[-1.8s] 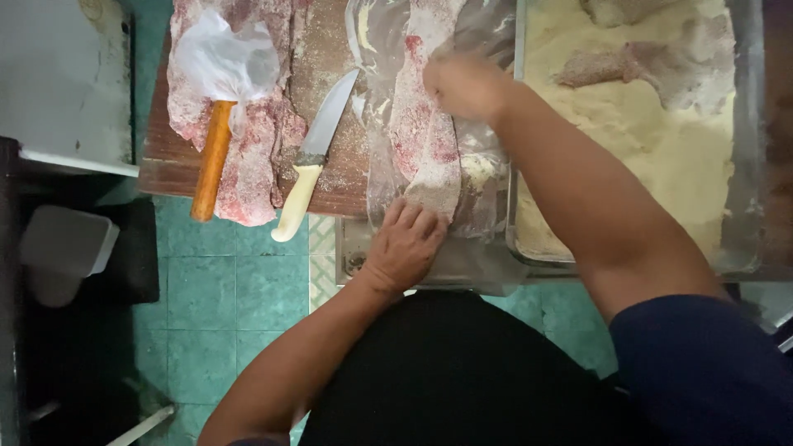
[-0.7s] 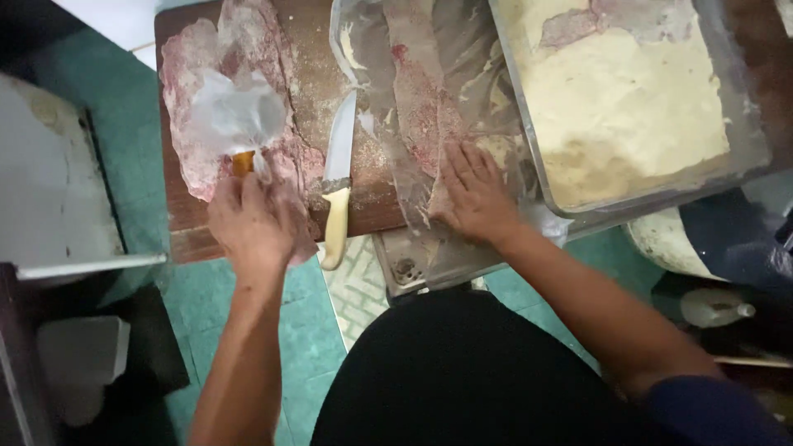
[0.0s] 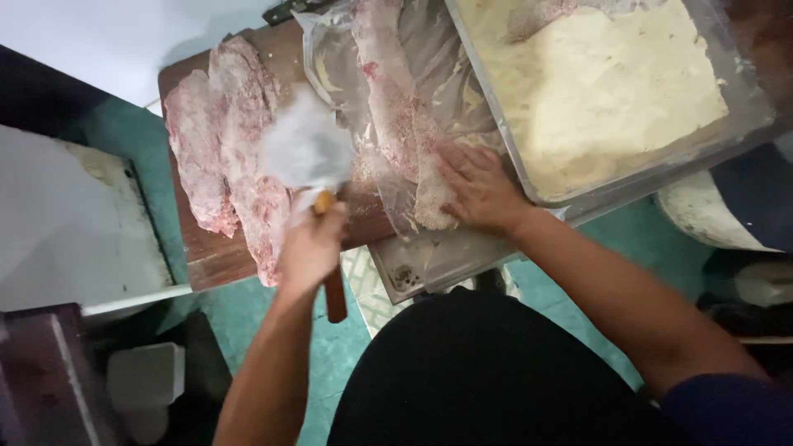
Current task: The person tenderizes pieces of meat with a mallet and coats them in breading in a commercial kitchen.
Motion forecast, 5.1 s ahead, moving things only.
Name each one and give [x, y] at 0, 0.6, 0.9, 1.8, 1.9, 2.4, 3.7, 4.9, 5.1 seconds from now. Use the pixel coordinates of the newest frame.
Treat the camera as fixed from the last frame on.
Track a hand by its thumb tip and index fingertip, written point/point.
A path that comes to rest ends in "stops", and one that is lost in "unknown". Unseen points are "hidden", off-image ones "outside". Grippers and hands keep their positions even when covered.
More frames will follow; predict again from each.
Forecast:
wooden-handled mallet with plastic-wrapped head: [312, 171] [400, 53] [397, 83] [422, 88] [411, 129] [394, 138] [389, 89] [414, 151] [418, 174]
left hand: [333, 201]/[327, 195] [411, 113]/[407, 119] [413, 135]/[405, 140] [427, 152]/[415, 152] [423, 161]/[411, 159] [412, 186]/[396, 184] [417, 134]/[398, 132] [418, 199]/[399, 189] [416, 213]/[402, 203]
right hand: [442, 207]/[439, 162] [447, 209]/[439, 163] [444, 209]/[441, 161] [455, 197]/[455, 171] [456, 196]/[460, 173] [462, 194]/[465, 176] [464, 192]/[462, 176] [464, 186]/[467, 180] [467, 185]/[468, 177]

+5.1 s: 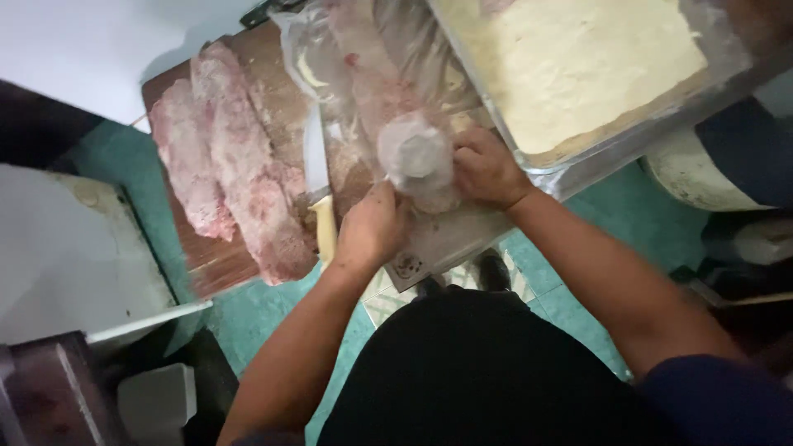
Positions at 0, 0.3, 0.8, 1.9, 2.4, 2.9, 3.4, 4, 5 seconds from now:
wooden-handled mallet with plastic-wrapped head: [408, 164] [422, 180] [239, 149] [248, 153] stops
small scrap of raw meat: hidden hidden hidden hidden [399, 194] [395, 194] [397, 174] [414, 165] [411, 164]
left hand: [408, 201]/[393, 192] [405, 226]/[392, 218] [264, 188]/[266, 184] [311, 180]/[303, 180] [392, 202]/[386, 188] [385, 197]/[384, 193] [383, 183]/[382, 178] [423, 200]/[421, 185] [441, 197]/[435, 189]
right hand: [456, 170]/[456, 162] [463, 171]/[463, 166] [465, 170]/[462, 163] [468, 178]/[465, 168] [415, 195]/[405, 181] [401, 185]/[400, 179] [411, 151]/[409, 147] [421, 157]/[412, 158] [415, 154]/[408, 155]

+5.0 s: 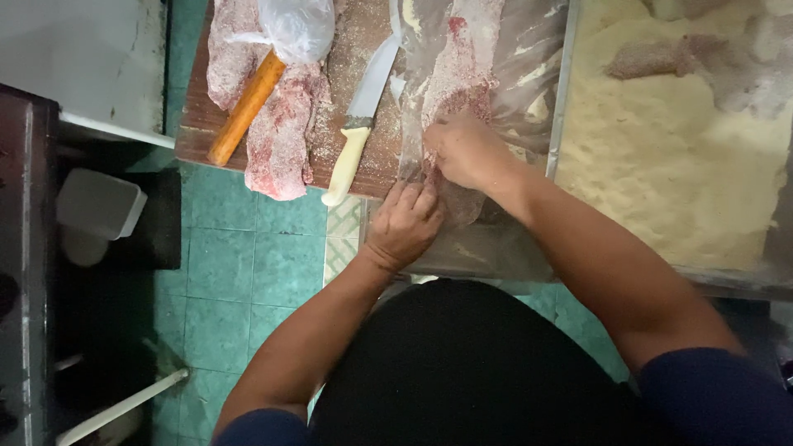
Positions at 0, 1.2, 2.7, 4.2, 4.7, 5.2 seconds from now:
wooden-handled mallet with plastic-wrapped head: [286, 47] [290, 49] [328, 204] [421, 180] [428, 127] [420, 185]
small scrap of raw meat: [430, 162] [429, 185] hidden hidden hidden hidden
left hand: [437, 210]/[437, 199] [268, 129]/[249, 107] [339, 254]/[336, 234] [422, 220]/[407, 208] [435, 164]/[419, 148] [427, 213]/[421, 192]
right hand: [442, 153]/[434, 149] [641, 217]/[655, 210] [454, 149]/[453, 155] [479, 186]/[483, 162] [481, 187]/[486, 162] [487, 189]/[500, 151]

